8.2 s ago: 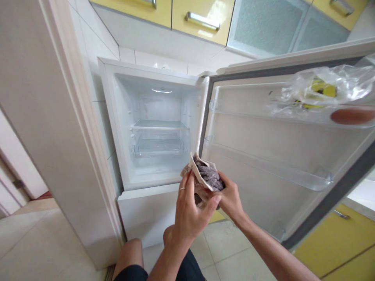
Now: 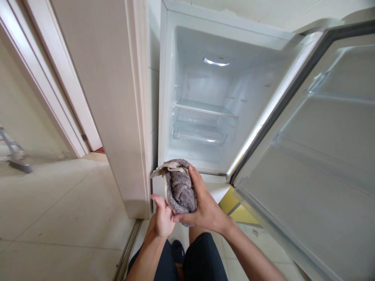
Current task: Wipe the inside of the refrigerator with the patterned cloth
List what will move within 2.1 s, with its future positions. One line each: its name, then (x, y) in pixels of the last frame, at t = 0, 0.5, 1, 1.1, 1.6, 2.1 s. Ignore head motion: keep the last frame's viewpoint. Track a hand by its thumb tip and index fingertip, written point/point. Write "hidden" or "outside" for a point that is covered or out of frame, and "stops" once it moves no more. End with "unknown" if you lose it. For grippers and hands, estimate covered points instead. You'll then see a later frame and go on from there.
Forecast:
purple and cream patterned cloth: (179, 186) (179, 178) (191, 200) (184, 201) (175, 191) (195, 181)
left hand: (151, 192)/(180, 178) (147, 192)/(167, 171) (185, 200)/(172, 180) (179, 193)/(171, 180) (180, 192)/(164, 183) (188, 196)/(178, 172)
right hand: (174, 224)/(191, 167) (186, 189)/(191, 164) unknown

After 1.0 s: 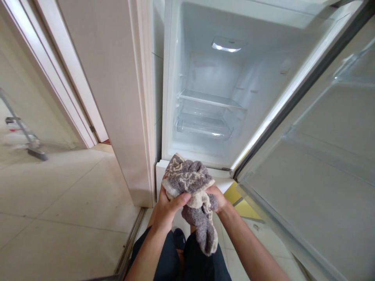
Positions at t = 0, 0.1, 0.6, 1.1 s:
purple and cream patterned cloth: (192, 192) (185, 193) (177, 183) (197, 174)
left hand: (186, 191)/(175, 171) (181, 184)/(173, 171) (182, 183)/(166, 174) (190, 188)/(181, 164)

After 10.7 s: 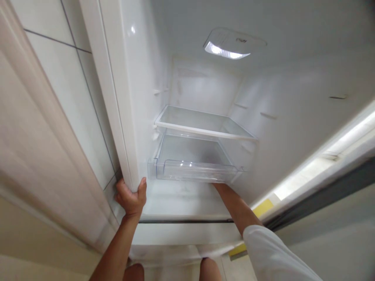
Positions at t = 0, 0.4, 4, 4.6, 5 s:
purple and cream patterned cloth: hidden (213, 179) outside outside outside
left hand: (144, 178)/(127, 179) (144, 177)/(128, 177) outside outside unknown

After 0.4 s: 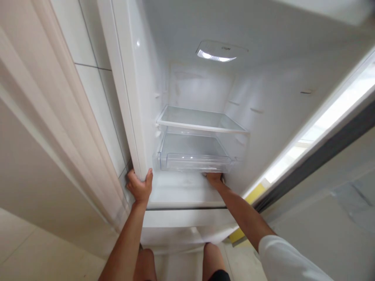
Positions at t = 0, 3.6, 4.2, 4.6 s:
purple and cream patterned cloth: (212, 173) outside outside outside
left hand: (149, 170)/(136, 171) outside/(147, 244) outside/(167, 253) outside
right hand: (203, 167)/(207, 165) outside outside/(194, 261) outside/(224, 261)

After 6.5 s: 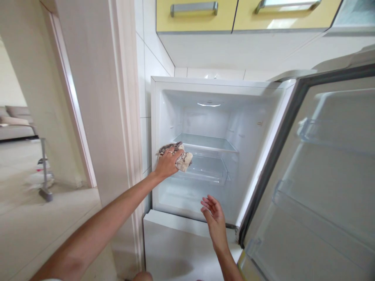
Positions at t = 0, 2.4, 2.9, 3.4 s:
purple and cream patterned cloth: (176, 156) (198, 147) hidden hidden
left hand: (180, 161)/(182, 151) (207, 142)/(206, 143) unknown

